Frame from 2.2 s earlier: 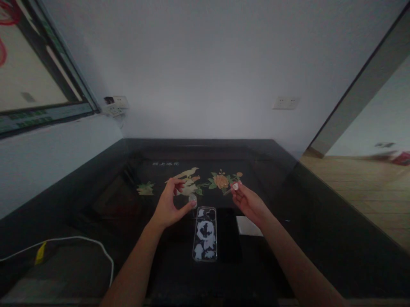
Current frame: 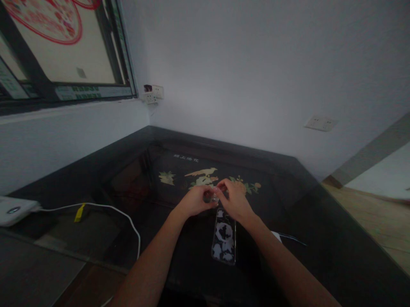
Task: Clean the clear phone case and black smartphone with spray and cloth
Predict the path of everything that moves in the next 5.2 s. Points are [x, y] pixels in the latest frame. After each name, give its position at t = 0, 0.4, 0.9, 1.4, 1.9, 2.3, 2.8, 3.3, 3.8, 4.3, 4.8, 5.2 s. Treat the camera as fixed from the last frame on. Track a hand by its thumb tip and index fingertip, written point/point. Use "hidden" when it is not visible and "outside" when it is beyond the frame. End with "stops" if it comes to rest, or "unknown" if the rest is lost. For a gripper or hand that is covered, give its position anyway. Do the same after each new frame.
white folded cloth: [275, 236] [275, 236] [275, 236] [275, 236] [275, 236] [275, 236] [275, 236] [278, 242] [276, 238] [276, 222] [254, 203] [256, 235]
clear patterned phone case: [224, 235] [224, 235] [224, 235] [224, 235] [224, 235] [224, 235] [224, 235] [224, 235] [225, 236] [229, 233] [241, 223] [238, 217]
left hand: [216, 204]/[215, 198] [217, 204]/[216, 196] [217, 204]/[216, 195] [217, 204]/[217, 195] [217, 204]/[215, 197] [217, 203]/[214, 197] [217, 198]/[208, 192] [220, 222]/[212, 229] [217, 223]/[215, 226] [223, 218]/[218, 221] [239, 204]/[235, 203] [236, 207]/[232, 207]
right hand: [215, 190]/[216, 188] [217, 196]/[210, 189] [220, 198]/[211, 191] [216, 199]/[212, 188] [216, 198]/[214, 187] [217, 198]/[215, 188] [266, 213]/[263, 213] [269, 230]/[267, 231] [269, 226]/[267, 229] [271, 214]/[265, 213] [251, 212]/[245, 205] [248, 238]/[245, 233]

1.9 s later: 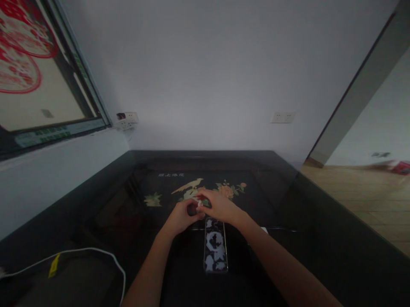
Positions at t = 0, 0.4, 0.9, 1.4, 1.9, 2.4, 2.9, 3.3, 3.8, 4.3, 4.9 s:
white folded cloth: [263, 230] [263, 230] [263, 230] [267, 240] [267, 238] [260, 222] [233, 207] [233, 235] [245, 198] [230, 237] [248, 197]
clear patterned phone case: [215, 243] [215, 243] [215, 243] [215, 243] [215, 245] [216, 241] [226, 228] [224, 222] [228, 229] [226, 222] [224, 230]
left hand: [202, 214]/[200, 208] [202, 214]/[198, 208] [200, 209]/[191, 205] [206, 232]/[201, 242] [205, 234]/[204, 238] [208, 227]/[205, 232] [221, 210]/[219, 209] [219, 213]/[217, 213] [224, 214]/[221, 214] stops
right hand: [198, 209]/[195, 199] [199, 210]/[195, 200] [249, 211]/[247, 212] [255, 227]/[254, 228] [254, 223]/[254, 227] [250, 211]/[247, 211] [232, 214]/[226, 209] [232, 240]/[227, 237] [242, 207]/[239, 201] [235, 252]/[231, 248] [250, 198]/[252, 198]

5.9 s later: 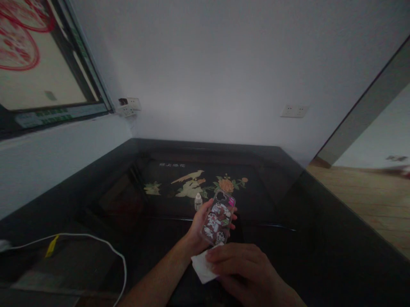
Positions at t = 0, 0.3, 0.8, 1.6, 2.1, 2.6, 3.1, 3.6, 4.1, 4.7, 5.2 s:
white folded cloth: [205, 266] [240, 196] [224, 208] [256, 204] [250, 207] [251, 207] [255, 204] [255, 205] [256, 203] [251, 202] [231, 215]
clear patterned phone case: [218, 219] [220, 222] [217, 224] [217, 230] [211, 234] [208, 235] [207, 239] stops
black smartphone: [238, 244] [238, 244] [238, 244] [238, 244] [238, 244] [238, 244] [238, 244] [240, 238] [241, 234] [237, 232] [228, 232]
left hand: [214, 198]/[233, 209] [216, 202]/[235, 213] [215, 201]/[226, 211] [226, 219]/[225, 219] [217, 227]/[201, 225] [214, 225]/[198, 222] [243, 227]/[228, 219] [244, 226]/[226, 219] [246, 225]/[228, 218] [229, 203]/[245, 218] [225, 203]/[240, 214]
right hand: [221, 276]/[210, 274] [245, 202]/[243, 199] [230, 221]/[223, 214] [260, 199]/[261, 200] [253, 202]/[253, 203] [255, 202]/[254, 203] [262, 200]/[258, 200] [261, 201]/[257, 201] [262, 198]/[259, 200] [255, 199]/[250, 195] [240, 227]/[231, 219]

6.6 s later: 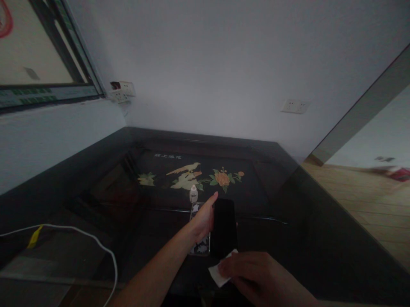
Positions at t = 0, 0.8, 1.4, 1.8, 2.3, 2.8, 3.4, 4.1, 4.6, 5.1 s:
white folded cloth: [221, 271] [220, 257] [250, 206] [225, 203] [225, 249] [223, 205] [248, 269] [226, 257] [230, 267] [226, 258]
left hand: [217, 194]/[233, 204] [220, 193]/[230, 202] [223, 200]/[235, 206] [220, 200]/[232, 208] [216, 198]/[239, 201] [220, 201]/[234, 205] [220, 197]/[224, 194] [221, 197]/[226, 203] stops
right hand: [234, 282]/[215, 281] [230, 264]/[214, 260] [257, 206]/[252, 203] [231, 214]/[222, 205] [238, 257]/[230, 249] [230, 218]/[220, 208] [250, 259]/[244, 255] [229, 249]/[228, 250] [231, 258]/[229, 260] [229, 250]/[226, 249]

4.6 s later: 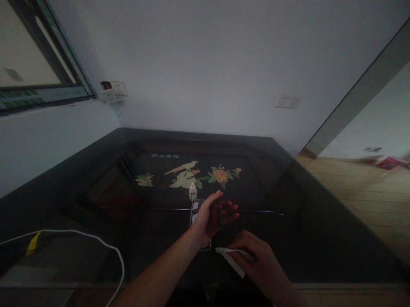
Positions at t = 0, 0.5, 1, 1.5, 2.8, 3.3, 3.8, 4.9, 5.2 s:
white folded cloth: [231, 259] [227, 251] [255, 233] [250, 211] [262, 220] stops
clear patterned phone case: [200, 224] [200, 224] [200, 224] [200, 224] [200, 224] [203, 226] [210, 225] [216, 226] [219, 227]
black smartphone: [220, 224] [220, 223] [222, 217] [225, 221] [228, 225] [228, 224] [230, 223] [227, 223] [223, 225]
left hand: [219, 193]/[224, 196] [220, 193]/[225, 196] [225, 195]/[222, 196] [237, 209]/[225, 196] [197, 202]/[192, 215] [197, 206]/[188, 212] [202, 205]/[199, 214] [215, 207]/[212, 206] [214, 205]/[212, 206]
right hand: [231, 250]/[230, 253] [230, 243]/[226, 242] [254, 225]/[255, 223] [243, 217]/[238, 221] [234, 217]/[235, 221] [234, 216]/[235, 222] [235, 215]/[235, 219] [234, 216]/[232, 219] [228, 218]/[227, 222]

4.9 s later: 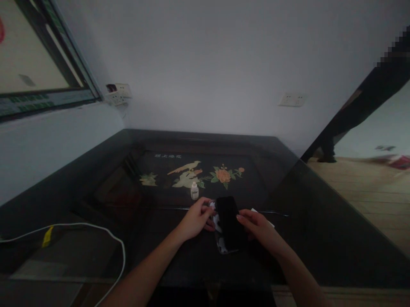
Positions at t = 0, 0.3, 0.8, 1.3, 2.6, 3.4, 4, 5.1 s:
clear patterned phone case: [218, 226] [221, 227] [220, 227] [223, 232] [226, 218] [223, 212] [224, 220] [222, 222]
black smartphone: [229, 223] [226, 225] [223, 226] [223, 231] [225, 218] [222, 212] [223, 220] [222, 222]
left hand: [217, 207]/[214, 206] [216, 205]/[214, 206] [213, 203]/[211, 206] [215, 205]/[215, 207] [222, 240]/[216, 231] [232, 239]/[225, 213] [227, 223]/[216, 197] [222, 256]/[212, 199]
right hand: [236, 216]/[235, 219] [231, 218]/[229, 222] [227, 221]/[232, 222] [229, 203]/[223, 208] [231, 203]/[227, 202] [229, 202]/[224, 200] stops

